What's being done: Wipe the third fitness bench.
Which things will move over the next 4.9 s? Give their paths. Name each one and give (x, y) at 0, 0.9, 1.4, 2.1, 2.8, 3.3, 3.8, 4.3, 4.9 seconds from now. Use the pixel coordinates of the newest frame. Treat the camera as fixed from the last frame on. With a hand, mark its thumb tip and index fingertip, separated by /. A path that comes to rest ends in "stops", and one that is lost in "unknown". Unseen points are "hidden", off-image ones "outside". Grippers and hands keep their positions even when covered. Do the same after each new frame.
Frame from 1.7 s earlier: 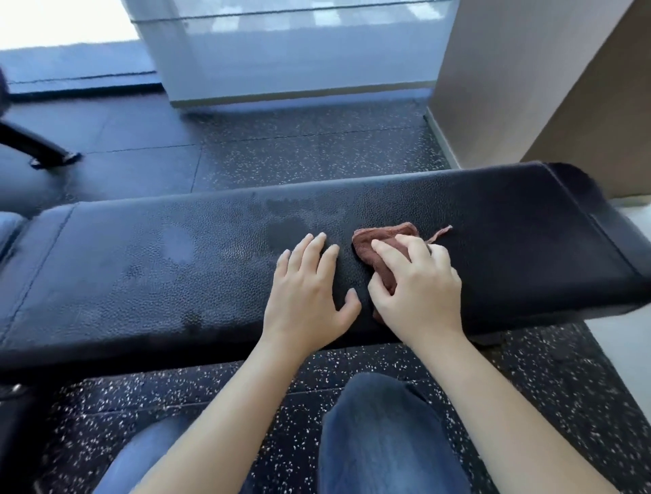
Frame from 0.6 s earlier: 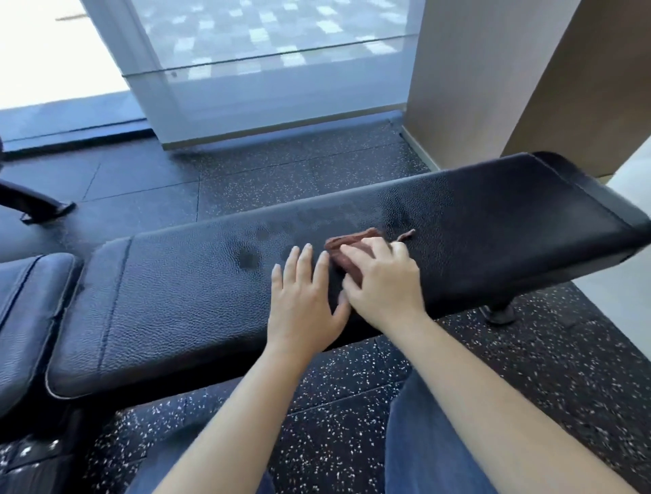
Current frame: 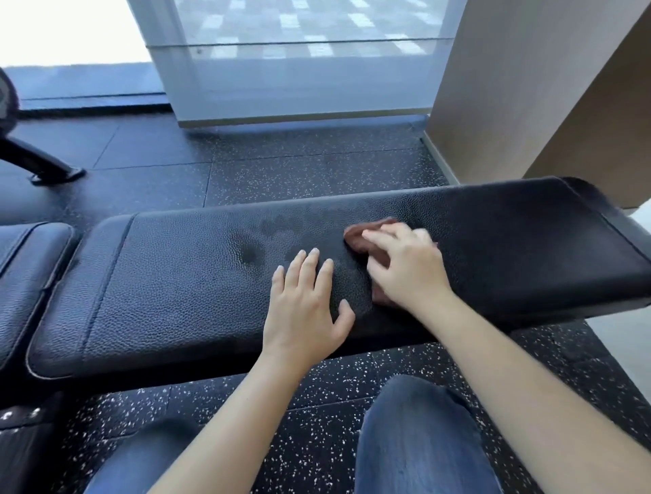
brown cleaning cloth: (376, 252) (376, 250) (315, 290) (317, 254) (340, 206) (333, 274) (270, 297) (272, 215) (261, 216)
left hand: (340, 301)/(322, 272) (343, 301)/(319, 268) (275, 333)/(254, 300) (274, 329)/(255, 298) (275, 328)/(255, 293) (276, 332)/(257, 300) (231, 333)/(217, 299) stops
right hand: (370, 255)/(366, 229) (370, 250)/(367, 226) (301, 310)/(304, 282) (307, 252)/(306, 231) (335, 203)/(334, 190) (322, 275)/(328, 250) (251, 320)/(266, 280) (264, 214)/(267, 195) (252, 214)/(256, 198)

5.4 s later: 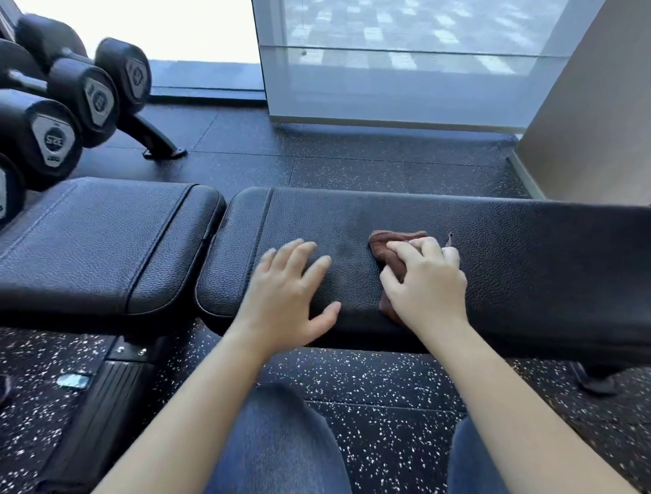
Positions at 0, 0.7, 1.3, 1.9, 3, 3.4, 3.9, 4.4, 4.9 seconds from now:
brown cleaning cloth: (393, 261) (347, 218) (353, 199) (335, 259) (292, 275) (220, 279) (236, 207) (234, 217) (232, 247)
left hand: (334, 303)/(319, 266) (303, 295)/(292, 266) (304, 294)/(291, 264) (292, 299)/(287, 271) (185, 299)/(191, 273) (178, 298)/(185, 273) stops
right hand: (385, 262)/(391, 240) (338, 219)/(342, 203) (347, 195)/(349, 180) (315, 264)/(333, 239) (276, 286)/(289, 266) (209, 297)/(221, 278) (224, 201)/(234, 189) (223, 213)/(228, 202) (219, 246)/(221, 234)

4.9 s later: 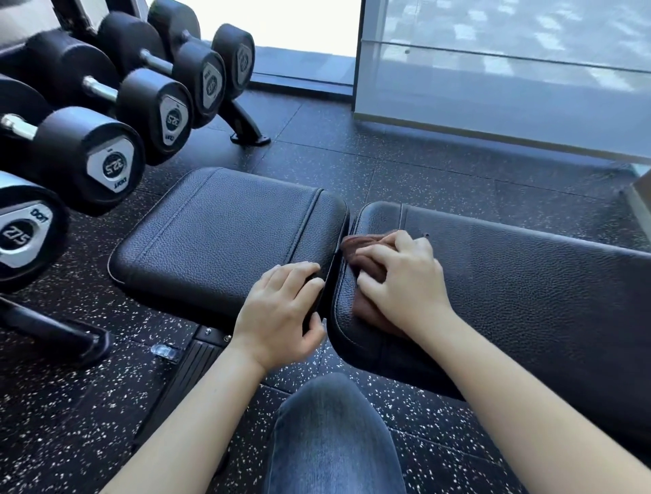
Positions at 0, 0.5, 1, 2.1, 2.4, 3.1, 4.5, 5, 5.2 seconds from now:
brown cleaning cloth: (370, 269) (415, 279) (440, 281) outside outside outside outside outside outside
left hand: (316, 313)/(317, 286) (316, 312)/(317, 283) (316, 311)/(316, 288) outside outside outside outside outside outside
right hand: (359, 267)/(359, 252) (399, 278)/(397, 255) (427, 281)/(421, 264) outside outside outside outside outside outside

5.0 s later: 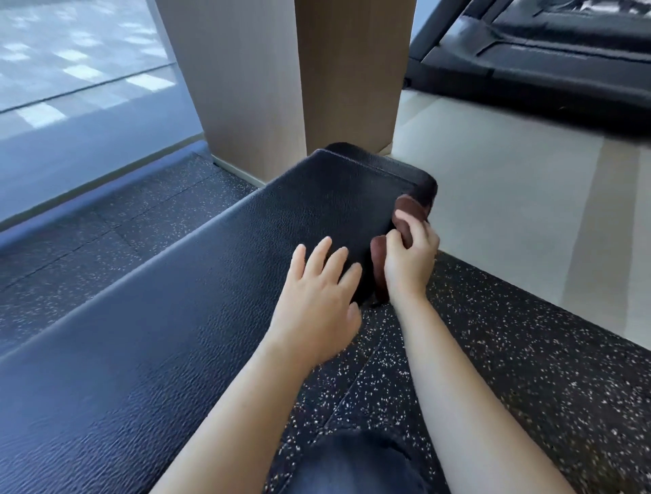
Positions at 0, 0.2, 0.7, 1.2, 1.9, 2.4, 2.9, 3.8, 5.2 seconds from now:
brown cleaning cloth: (403, 232) (361, 281) (316, 330) (288, 369) (255, 403) (222, 439) (199, 460) outside outside
left hand: (350, 306)/(342, 281) (290, 373)/(291, 327) (203, 483)/(203, 414) outside/(193, 418) outside/(125, 485) outside outside outside unknown
right hand: (394, 229)/(391, 211) (352, 277)/(353, 256) (310, 326)/(317, 296) (269, 369)/(277, 336) (235, 413)/(237, 371) (192, 456)/(200, 414) (166, 480)/(179, 430) outside unknown

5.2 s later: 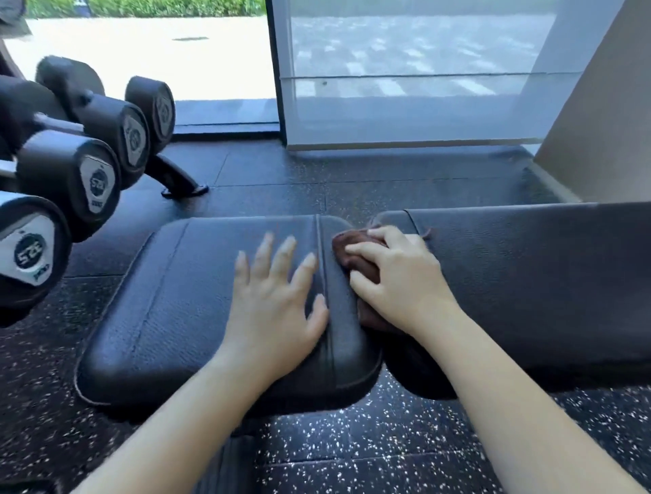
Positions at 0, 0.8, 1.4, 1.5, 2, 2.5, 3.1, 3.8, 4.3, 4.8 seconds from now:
brown cleaning cloth: (366, 268) (332, 238) (325, 226) (321, 219) (337, 284) (327, 314) (319, 330) (284, 293) (289, 308) (286, 271)
left hand: (321, 297)/(302, 266) (319, 293)/(301, 267) (319, 290)/(301, 262) (322, 284)/(303, 251) (300, 286)/(297, 270) (252, 362)/(239, 326) (252, 359)/(238, 325) (254, 359)/(242, 323) (253, 357)/(241, 317) (251, 355)/(238, 314)
right hand: (346, 268)/(345, 246) (324, 236)/(321, 216) (318, 223)/(319, 205) (316, 214)/(315, 198) (328, 287)/(323, 256) (311, 327)/(318, 305) (299, 362)/(308, 334) (271, 296)/(274, 277) (276, 325)/(278, 303) (269, 286)/(277, 262)

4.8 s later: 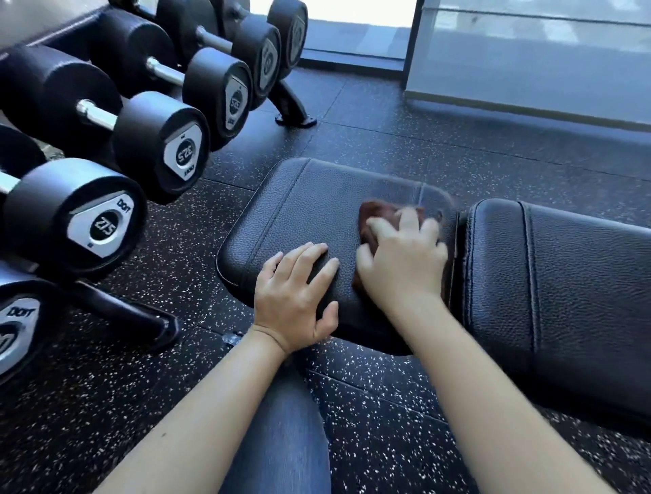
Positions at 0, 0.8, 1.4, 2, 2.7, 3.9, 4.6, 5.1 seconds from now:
brown cleaning cloth: (382, 230) (380, 264) (328, 255) (331, 238) (326, 247) (286, 223) (260, 218) (270, 171)
left hand: (337, 289)/(334, 254) (335, 296)/(331, 262) (288, 277)/(295, 244) (287, 276)/(294, 241) (286, 276)/(289, 244) (243, 275)/(254, 237) (223, 273)/(233, 237) (203, 264)/(214, 237)
right hand: (365, 239)/(376, 220) (367, 270)/(374, 252) (309, 256)/(327, 241) (314, 242)/(327, 223) (307, 254)/(320, 240) (269, 227)/(286, 205) (244, 222)/(258, 204) (257, 173)/(266, 163)

